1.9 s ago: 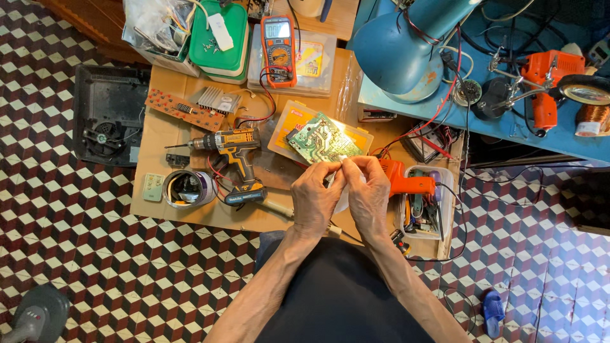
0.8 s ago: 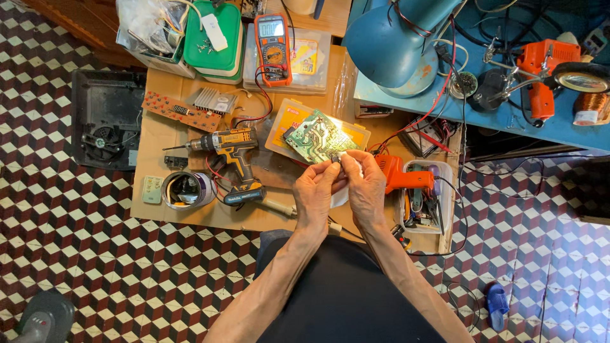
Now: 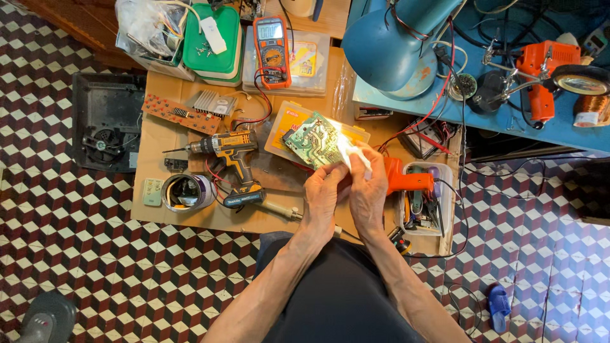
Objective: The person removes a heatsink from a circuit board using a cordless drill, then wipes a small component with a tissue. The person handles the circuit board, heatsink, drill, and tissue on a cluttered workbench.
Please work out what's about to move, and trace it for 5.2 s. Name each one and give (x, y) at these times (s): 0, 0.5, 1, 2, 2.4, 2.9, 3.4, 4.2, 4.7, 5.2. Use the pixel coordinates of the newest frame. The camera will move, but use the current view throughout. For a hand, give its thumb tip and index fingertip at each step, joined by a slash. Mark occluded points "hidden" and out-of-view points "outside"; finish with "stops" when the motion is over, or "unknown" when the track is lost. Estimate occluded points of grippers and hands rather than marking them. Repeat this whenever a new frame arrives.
small black electronic component: hidden hidden hidden hidden (334, 173) (337, 149) (340, 147) (344, 137) (343, 140) (347, 134)
white tissue: (351, 152) (358, 152) (356, 161) (330, 172) (353, 153) (373, 167) (357, 142) (347, 135) (350, 139) (356, 131)
left hand: (339, 168)/(343, 165) (340, 169)/(353, 167) (337, 172)/(351, 172) (317, 178)/(329, 181) (323, 168)/(332, 169) (328, 150)/(334, 148) (334, 152)/(337, 146) (337, 149)/(338, 138) (339, 146)/(339, 139) (342, 144)/(340, 136)
right hand: (363, 153)/(362, 144) (360, 161)/(353, 158) (353, 166)/(347, 164) (335, 175)/(324, 169) (358, 164)/(348, 156) (373, 177)/(372, 168) (373, 154)/(354, 145) (355, 150)/(352, 139) (359, 150)/(356, 148) (351, 148)/(353, 147)

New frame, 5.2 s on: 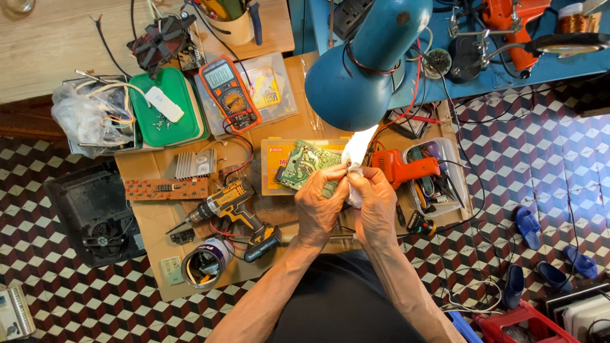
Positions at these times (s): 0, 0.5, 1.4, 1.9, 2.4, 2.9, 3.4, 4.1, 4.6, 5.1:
small black electronic component: (350, 166) (351, 165) (356, 169) (348, 168) (345, 170) (339, 178) (341, 193) (336, 202) (337, 195) (336, 193)
white tissue: (356, 157) (356, 156) (352, 150) (356, 157) (370, 163) (383, 147) (370, 159) stops
left hand: (348, 178)/(343, 170) (351, 177)/(344, 170) (355, 181)/(349, 176) (343, 176)/(340, 169) (332, 173)/(340, 162) (331, 174)/(341, 162) (333, 189)/(346, 179) (336, 203)/(342, 191) (336, 201)/(340, 185) (337, 200)/(338, 183)
right hand: (357, 173)/(357, 167) (360, 170)/(359, 166) (366, 162)/(367, 162) (364, 163)/(364, 157) (382, 162)/(378, 155) (390, 158)/(394, 148) (348, 194)/(348, 181) (343, 206)/(346, 193) (342, 204)/(349, 190) (345, 201)/(347, 187)

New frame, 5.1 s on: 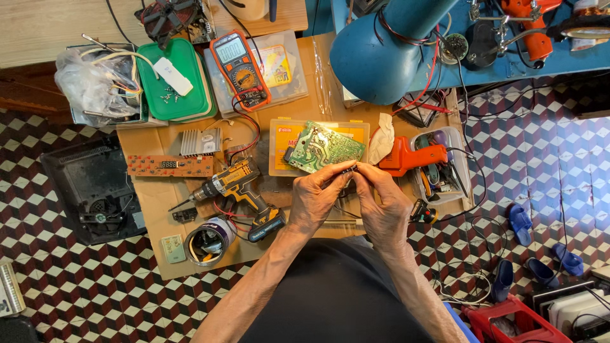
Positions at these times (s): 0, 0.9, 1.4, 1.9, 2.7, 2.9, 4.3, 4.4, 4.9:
small black electronic component: (349, 170) (352, 170) (353, 171) (355, 171) (357, 169) (358, 168) (338, 168) (339, 171) (348, 185)
thin metal hand tool: hidden hidden hidden hidden hidden hidden (376, 180) (376, 182) (380, 192)
left hand: (349, 176)/(350, 160) (350, 176)/(355, 160) (349, 176)/(355, 160) (351, 178)/(354, 161) (353, 177)/(356, 158) (356, 176)/(359, 157) (336, 171)/(345, 165) (335, 173)/(345, 167) (342, 189)/(350, 175)
right hand: (358, 177)/(361, 163) (364, 175)/(364, 162) (364, 176)/(364, 164) (357, 181)/(364, 164) (352, 183)/(359, 173) (354, 181)/(362, 173) (384, 183)/(379, 177) (384, 192)/(381, 185) (386, 204)/(380, 196)

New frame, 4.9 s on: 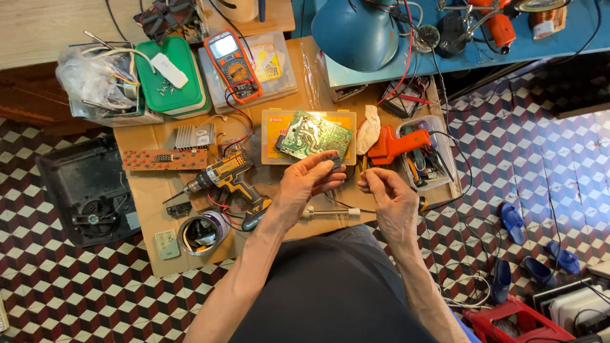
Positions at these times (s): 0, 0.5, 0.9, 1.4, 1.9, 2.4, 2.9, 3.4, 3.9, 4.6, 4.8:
small black electronic component: (335, 162) (366, 163) (378, 160) (375, 156) (368, 164) (349, 168) (253, 187) (266, 207) (257, 209) hidden hidden
thin metal hand tool: (364, 167) (372, 149) (380, 147) (382, 150) (376, 161) (358, 166) (424, 161) hidden hidden hidden hidden
left hand: (328, 164)/(336, 154) (363, 171)/(365, 153) (374, 166)/(373, 149) (375, 162)/(370, 151) (367, 168)/(363, 159) (344, 170)/(339, 166) (259, 190)/(247, 181) (258, 208)/(256, 200) (245, 213)/(251, 202) (181, 170)/(193, 174) (204, 152)/(212, 158)
right hand: (369, 176)/(365, 171) (382, 159)/(370, 160) (387, 154)/(378, 156) (393, 149)/(382, 150) (378, 164)/(379, 158) (368, 177)/(365, 165) (421, 169)/(421, 156) (436, 123)/(426, 134) (347, 151)/(339, 150) (273, 168)/(271, 165) (272, 165)/(269, 157)

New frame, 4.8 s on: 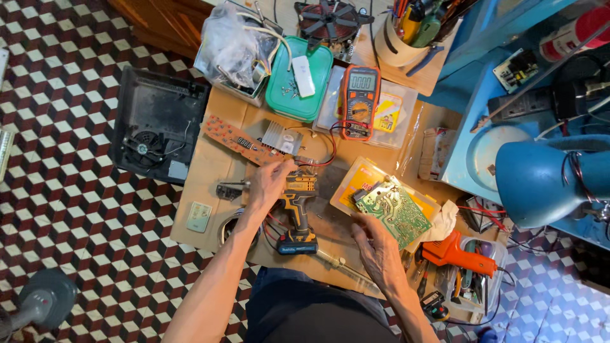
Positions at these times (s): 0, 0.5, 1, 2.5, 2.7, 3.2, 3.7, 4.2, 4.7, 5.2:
black analog multimeter with red leads: (484, 214) (484, 214) hidden (452, 196) (462, 196) (482, 216) (489, 297) outside outside outside
left hand: (290, 163)/(291, 168) (362, 115)/(360, 108) (378, 157)/(372, 156) (398, 289)/(391, 286) (400, 296)/(395, 291) (420, 298)/(418, 293) (452, 278)/(447, 281) outside/(517, 336) outside outside
right hand: (356, 229)/(355, 216) (380, 250)/(377, 243) (460, 292)/(457, 283) (491, 198)/(482, 198) (497, 197)/(489, 197) (522, 234)/(509, 230) (532, 310)/(509, 295) outside/(539, 326) outside/(519, 329) outside

